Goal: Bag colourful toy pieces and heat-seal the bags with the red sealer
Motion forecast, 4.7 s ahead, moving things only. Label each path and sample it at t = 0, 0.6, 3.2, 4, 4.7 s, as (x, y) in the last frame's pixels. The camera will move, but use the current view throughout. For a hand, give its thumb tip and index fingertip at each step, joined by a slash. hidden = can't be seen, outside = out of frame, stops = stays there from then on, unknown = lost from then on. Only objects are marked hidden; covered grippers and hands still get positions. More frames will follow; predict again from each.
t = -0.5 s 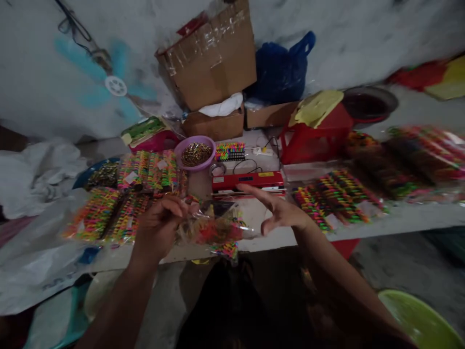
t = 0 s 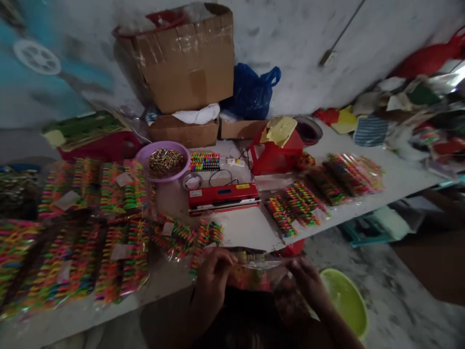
clear bag of colourful toy pieces: (251, 273) (254, 238) (239, 227) stops
left hand: (234, 263)/(233, 272) (227, 221)/(225, 222) (212, 204)/(212, 206) stops
right hand: (291, 264)/(287, 270) (261, 208)/(263, 215) (244, 200)/(248, 202) (247, 200)/(249, 202) (243, 202)/(243, 202)

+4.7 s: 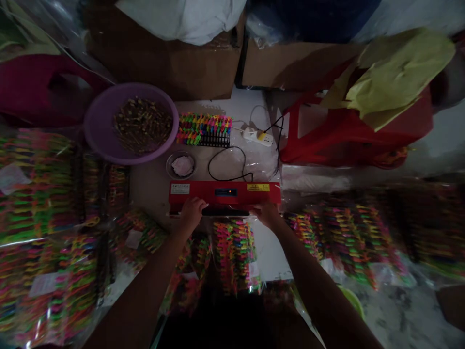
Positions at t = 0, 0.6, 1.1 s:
right hand: (251, 211)/(253, 209) (256, 202)/(257, 205) (256, 203)/(257, 204)

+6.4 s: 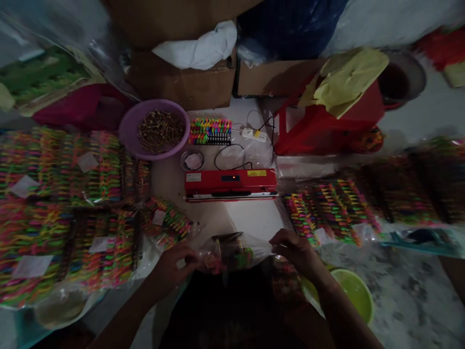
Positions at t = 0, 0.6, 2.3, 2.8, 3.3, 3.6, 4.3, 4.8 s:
clear bag of colourful toy pieces: (231, 255) (230, 264) (235, 239) (234, 227) (232, 228) (232, 226) stops
left hand: (199, 261)/(198, 264) (199, 278)/(204, 283) unknown
right hand: (270, 248)/(271, 245) (282, 265)/(278, 272) (252, 199)/(253, 201) (267, 195)/(267, 196) (252, 190)/(253, 192) stops

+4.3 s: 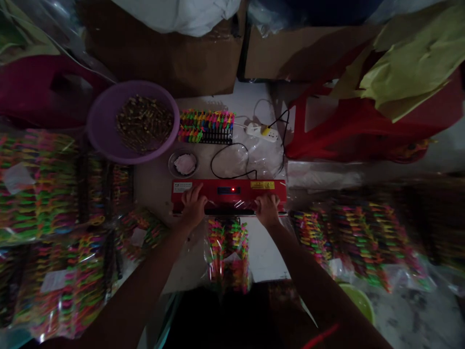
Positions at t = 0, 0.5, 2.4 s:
clear bag of colourful toy pieces: (227, 254) (226, 249) outside
left hand: (204, 200)/(206, 202) (204, 205)/(206, 204) outside/(55, 316)
right hand: (257, 200)/(254, 203) (256, 203)/(253, 204) outside/(86, 322)

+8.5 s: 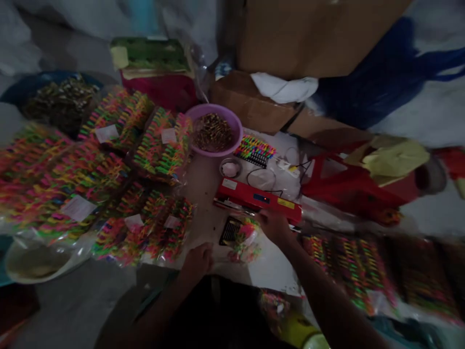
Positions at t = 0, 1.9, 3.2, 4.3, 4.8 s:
clear bag of colourful toy pieces: (241, 239) (308, 306) (292, 290) (255, 246) (253, 245)
left hand: (214, 250)/(218, 243) (276, 321)/(280, 322) (262, 277)/(250, 265) unknown

